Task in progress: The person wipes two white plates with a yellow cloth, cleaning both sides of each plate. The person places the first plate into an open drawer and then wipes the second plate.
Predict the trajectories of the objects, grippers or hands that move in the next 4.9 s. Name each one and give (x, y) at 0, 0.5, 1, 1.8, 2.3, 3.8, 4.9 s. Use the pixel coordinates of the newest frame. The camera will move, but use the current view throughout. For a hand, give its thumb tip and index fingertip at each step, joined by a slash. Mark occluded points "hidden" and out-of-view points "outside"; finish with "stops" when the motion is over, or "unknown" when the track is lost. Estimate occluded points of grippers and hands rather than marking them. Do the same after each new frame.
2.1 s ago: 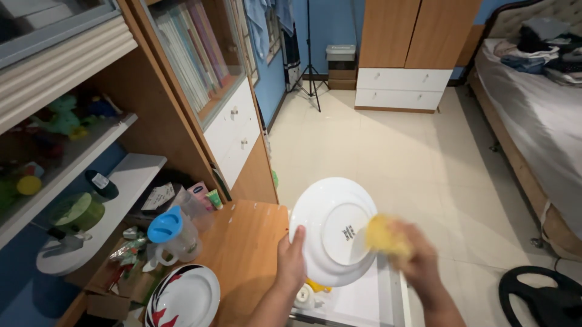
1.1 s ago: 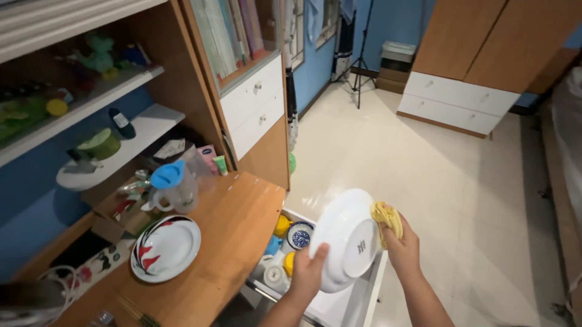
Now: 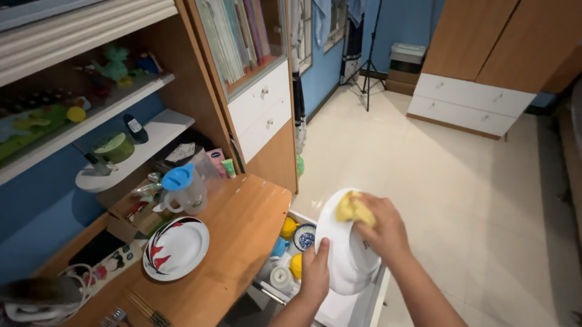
white plate with red and black pattern: (348, 242) (308, 217) (300, 211) (287, 197) (317, 221) (356, 236) (314, 205)
yellow cloth: (355, 210) (363, 228) (284, 228) (308, 243) (310, 208) (379, 204) (296, 213)
left hand: (323, 239)/(332, 237) (269, 213)/(285, 209) (263, 208)/(286, 212) (245, 190)/(266, 187) (288, 213)/(304, 224) (319, 233)/(331, 233) (281, 202)/(291, 217)
right hand: (360, 225)/(354, 199) (360, 234)/(367, 217) (283, 238)/(284, 217) (306, 254)/(311, 236) (310, 224)/(310, 198) (382, 217)/(379, 196) (298, 223)/(297, 202)

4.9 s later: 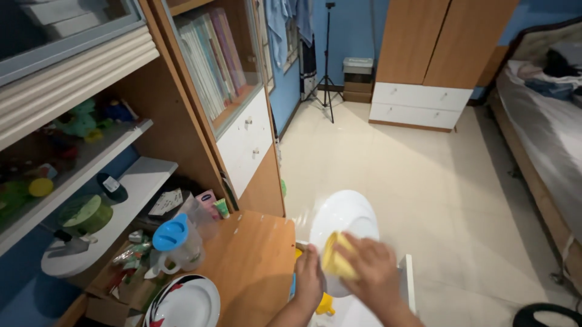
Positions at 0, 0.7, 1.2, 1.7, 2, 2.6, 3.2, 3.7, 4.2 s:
white plate with red and black pattern: (345, 241) (343, 238) (366, 255) (324, 230) (305, 232) (289, 275) outside outside (301, 321)
yellow cloth: (338, 256) (390, 271) (359, 252) (376, 247) (311, 289) (298, 240) (271, 288) (245, 273) (251, 282)
left hand: (310, 244)/(323, 258) (288, 233)/(309, 226) (323, 249)/(341, 258) (275, 230)/(295, 229) (256, 242)/(275, 236) (245, 285)/(252, 304) outside outside outside
right hand: (341, 267)/(338, 244) (386, 287)/(393, 261) (355, 265)/(358, 241) (366, 253)/(378, 235) (309, 295)/(304, 277) (297, 255)/(290, 233) (262, 296)/(264, 285) (233, 294)/(239, 265) (322, 273)/(306, 294)

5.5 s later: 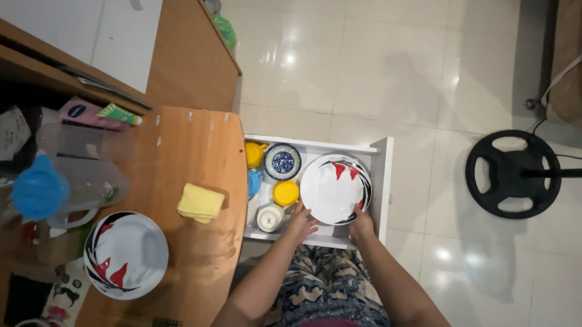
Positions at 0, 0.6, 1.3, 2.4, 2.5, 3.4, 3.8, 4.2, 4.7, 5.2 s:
white plate with red and black pattern: (336, 189) (333, 181) (303, 195) stops
white plate with red and black pattern: (125, 255) (125, 255) (125, 255) (125, 255) (125, 255) (124, 222) (119, 236) (140, 224) (259, 188) (288, 178)
yellow cloth: (201, 203) (201, 203) (201, 203) (201, 203) (201, 203) (201, 203) (173, 190) (199, 152) (239, 157) (290, 233)
left hand: (312, 208)/(303, 199) (313, 208)/(311, 202) (280, 210)/(286, 204) (170, 283)/(162, 277) (148, 294)/(130, 286) (103, 261)/(105, 257) (86, 274)/(87, 265) (72, 269)/(98, 247) (199, 224)/(210, 201) (232, 228)/(257, 203)
right hand: (358, 201)/(358, 201) (359, 193)/(352, 199) (343, 214)/(337, 219) (331, 200)/(324, 221) (322, 203)/(311, 217) (184, 220)/(187, 211) (164, 222)/(153, 192) (184, 178)/(184, 169) (237, 205)/(232, 175) (306, 262)/(286, 265)

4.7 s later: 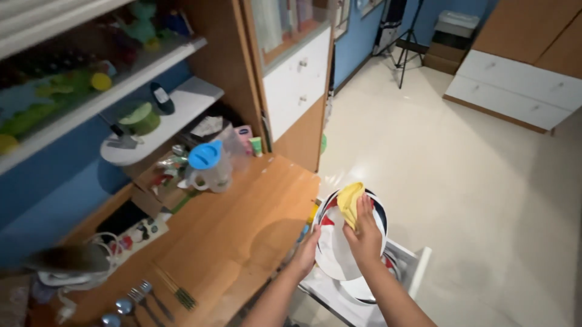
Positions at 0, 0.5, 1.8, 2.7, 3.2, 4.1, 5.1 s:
white plate with red and black pattern: (349, 233) (385, 236) (383, 226) (373, 223) (384, 234) (420, 270) (395, 244)
yellow cloth: (350, 202) (372, 271) (370, 193) (408, 227) (356, 238) (399, 237) (420, 227)
left hand: (317, 225)/(323, 219) (343, 233)/(361, 228) (341, 206)/(345, 206) (334, 201)/(349, 204) (340, 217)/(350, 223) (377, 256)/(378, 250) (358, 231)/(354, 226)
right hand: (346, 224)/(359, 198) (390, 280)/(379, 269) (362, 211)/(377, 182) (400, 241)/(410, 219) (353, 253)/(356, 231) (401, 258)/(408, 238) (430, 251)/(428, 225)

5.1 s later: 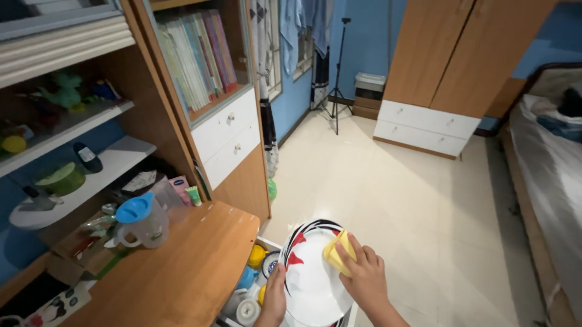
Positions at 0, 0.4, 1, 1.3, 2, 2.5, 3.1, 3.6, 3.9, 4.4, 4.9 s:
white plate with red and black pattern: (318, 272) (301, 250) (287, 252) (286, 265) (279, 267) (323, 288) (324, 274) (353, 289) (323, 275) (325, 278) (301, 250)
yellow cloth: (339, 253) (307, 291) (305, 281) (313, 253) (263, 299) (319, 241) (359, 279) (336, 265) (322, 308) (349, 246) (290, 279)
left hand: (280, 266)/(281, 264) (260, 254)/(269, 249) (244, 248)/(261, 245) (245, 257)/(264, 255) (235, 262)/(249, 256) (277, 275)/(284, 275) (286, 270)/(293, 270) (311, 284)/(317, 280) (285, 272)/(289, 271) (293, 276)/(296, 269) (256, 235)/(278, 237)
right hand: (347, 273)/(337, 247) (314, 310)/(307, 278) (312, 294)/(299, 273) (315, 273)/(311, 245) (269, 317)/(254, 292) (313, 259)/(321, 235) (360, 300)/(357, 271) (335, 288)/(342, 258) (327, 320)/(319, 305) (340, 264)/(352, 240) (295, 297)/(284, 269)

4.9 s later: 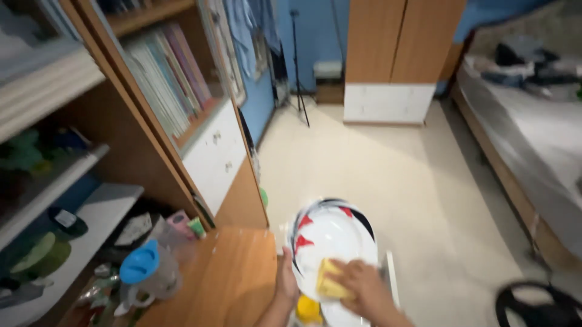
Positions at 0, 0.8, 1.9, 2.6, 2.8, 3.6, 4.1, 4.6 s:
white plate with red and black pattern: (333, 248) (360, 255) (361, 258) (378, 273) (340, 261) (326, 273) (313, 260) (341, 258)
yellow cloth: (332, 280) (337, 256) (367, 303) (356, 246) (335, 297) (322, 236) (306, 297) (369, 242)
left hand: (284, 247)/(305, 242) (314, 256)/(328, 256) (318, 274)/(331, 265) (332, 278)/(340, 271) (295, 274)/(311, 266) (284, 269)/(299, 261) (263, 261)/(281, 253) (296, 255)/(308, 253)
right hand: (342, 296)/(324, 272) (342, 276)/(335, 247) (379, 313)/(361, 297) (360, 266)/(359, 236) (348, 312)/(327, 291) (319, 258)/(324, 230) (308, 315)/(299, 292) (373, 259)/(367, 235)

